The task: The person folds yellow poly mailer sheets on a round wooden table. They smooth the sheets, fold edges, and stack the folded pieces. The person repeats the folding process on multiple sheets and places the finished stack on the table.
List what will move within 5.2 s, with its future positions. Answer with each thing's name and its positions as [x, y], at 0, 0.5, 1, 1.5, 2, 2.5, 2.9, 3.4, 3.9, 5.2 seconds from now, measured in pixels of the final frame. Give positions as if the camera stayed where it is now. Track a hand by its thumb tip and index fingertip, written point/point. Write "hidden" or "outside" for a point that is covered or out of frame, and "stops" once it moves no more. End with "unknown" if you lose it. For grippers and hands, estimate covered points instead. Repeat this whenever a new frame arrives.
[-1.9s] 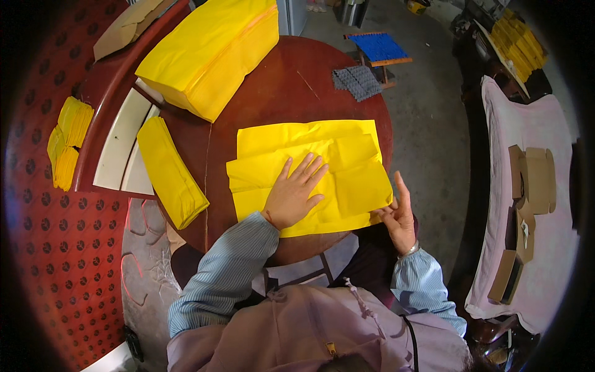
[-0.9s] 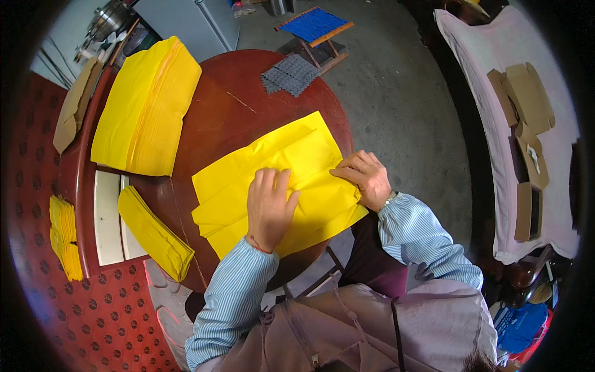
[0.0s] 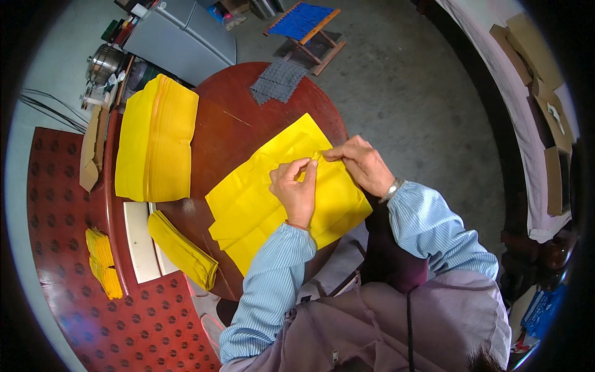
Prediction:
folded yellow mailer sheet: [286, 193] [285, 196] [283, 201] [284, 196] [282, 198] [283, 202] [281, 199] [284, 201] [290, 207] [284, 194]
left hand: [315, 165]/[311, 162] [316, 166]/[311, 161] [322, 170]/[319, 158] [324, 174]/[324, 159] [328, 178]/[324, 159] [321, 181]/[319, 161] [317, 178]/[317, 161] [315, 183]/[316, 169] [264, 243]/[260, 222] [245, 238]/[240, 238]
right hand: [340, 163]/[327, 151] [320, 160]/[321, 152] [327, 157]/[329, 150] [341, 158]/[331, 153] [343, 163]/[337, 155] [355, 165]/[346, 155] [354, 169]/[338, 157] [340, 173]/[331, 164] [347, 177]/[344, 166] [350, 143]/[356, 150]

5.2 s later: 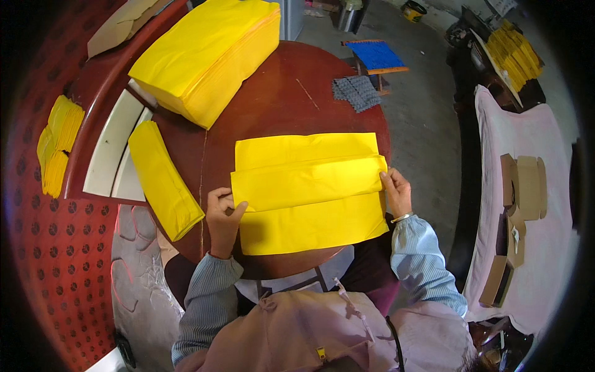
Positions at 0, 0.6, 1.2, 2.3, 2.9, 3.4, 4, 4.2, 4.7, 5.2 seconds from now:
left hand: [243, 204]/[236, 201] [246, 206]/[228, 192] [248, 206]/[227, 189] [285, 192]/[273, 167] [308, 187]/[278, 155] unknown
right hand: [382, 174]/[382, 181] [380, 173]/[383, 174] [382, 171]/[385, 173] [376, 165]/[379, 167] [365, 178]/[379, 154] [311, 192]/[312, 167] [301, 194]/[294, 174] [306, 196]/[301, 179] [313, 193]/[316, 188] [342, 190]/[348, 187]

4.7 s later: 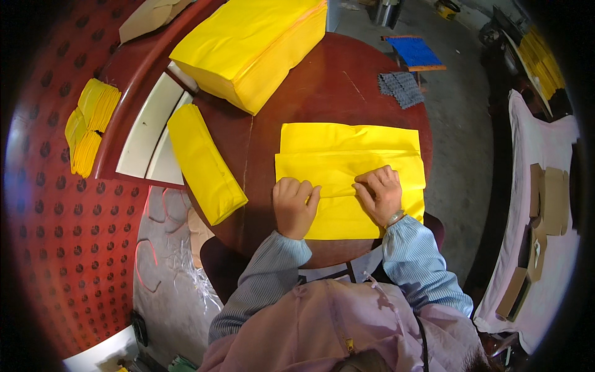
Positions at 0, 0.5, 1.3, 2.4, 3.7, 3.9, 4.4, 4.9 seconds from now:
left hand: [316, 189]/[311, 187] [320, 190]/[315, 186] [324, 197]/[322, 191] [310, 196]/[306, 191] [352, 187]/[353, 160] [361, 187]/[357, 156] [370, 187]/[359, 152] [366, 185]/[354, 152]
right hand: [357, 185]/[361, 181] [385, 184]/[391, 182] [379, 194]/[375, 184] [391, 187]/[389, 181] [393, 193]/[398, 185] [405, 190]/[410, 187] [415, 184]/[420, 181] [353, 181]/[368, 150]

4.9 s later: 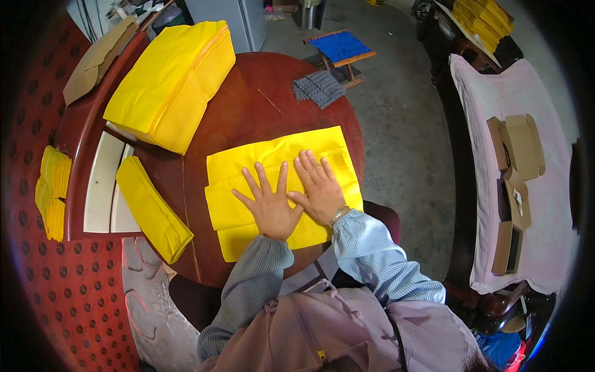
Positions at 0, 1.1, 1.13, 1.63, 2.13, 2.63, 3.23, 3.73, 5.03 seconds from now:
folded yellow mailer sheet: [282, 189] [282, 188] [282, 187] [284, 186] [289, 195] [159, 223] [159, 202] stops
left hand: [303, 193]/[282, 165] [277, 196]/[240, 173] [286, 196]/[253, 169] [240, 205]/[215, 189] [279, 215]/[284, 205] [143, 228]/[140, 206] [144, 193]/[143, 185] [141, 198]/[136, 191] [142, 189]/[134, 185]
right hand: [286, 193]/[296, 159] [313, 176]/[326, 145] [313, 176]/[326, 145] [324, 165]/[325, 142] [340, 176]/[335, 160] [213, 256]/[204, 234] [178, 217]/[180, 213] [175, 231]/[185, 224] [181, 222]/[192, 229]

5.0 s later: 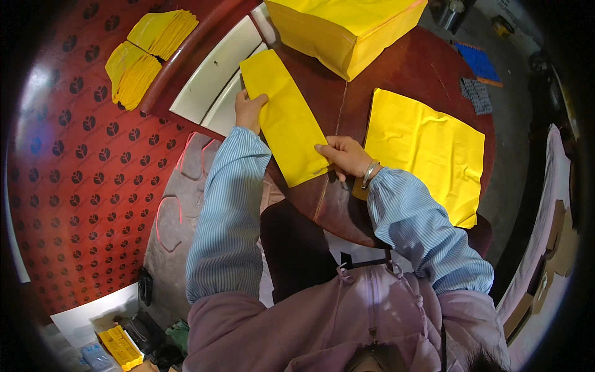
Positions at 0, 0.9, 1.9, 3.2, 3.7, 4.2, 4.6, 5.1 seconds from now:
left hand: [266, 94]/[253, 87] [316, 126]/[291, 93] [340, 174]/[338, 151] [323, 173]/[326, 138] [308, 171]/[315, 133] [307, 169]/[319, 143] [310, 168]/[320, 142] [310, 171]/[307, 128]
right hand: [316, 146]/[320, 159] [326, 158]/[331, 145] [262, 111]/[252, 99] [350, 131]/[341, 112] [332, 185]/[328, 163] [319, 190]/[320, 159] [318, 189]/[321, 157] [338, 208]/[338, 176]

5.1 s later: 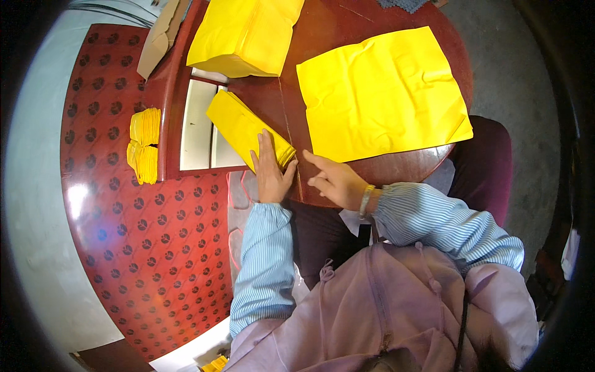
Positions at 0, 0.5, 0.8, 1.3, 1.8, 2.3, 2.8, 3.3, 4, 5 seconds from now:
flat yellow mailer sheet: [384, 96] [384, 96] [384, 96] [384, 96] [384, 96] [384, 96] [372, 85] stops
left hand: [294, 162]/[266, 133] [347, 180]/[338, 150] [379, 169]/[378, 138] [387, 164]/[384, 134] [382, 153]/[375, 127] [373, 130]/[376, 114] [420, 142]/[420, 119] [421, 130]/[417, 125] [426, 135]/[424, 127] [429, 138]/[427, 128]
right hand: [312, 183]/[307, 156] [411, 135]/[403, 119] [479, 98]/[475, 83] [424, 11]/outside [450, 52]/[450, 42] [458, 137]/[462, 126] [442, 129]/[443, 121] [452, 140]/[446, 131] [444, 136]/[445, 129] [445, 136]/[446, 129]

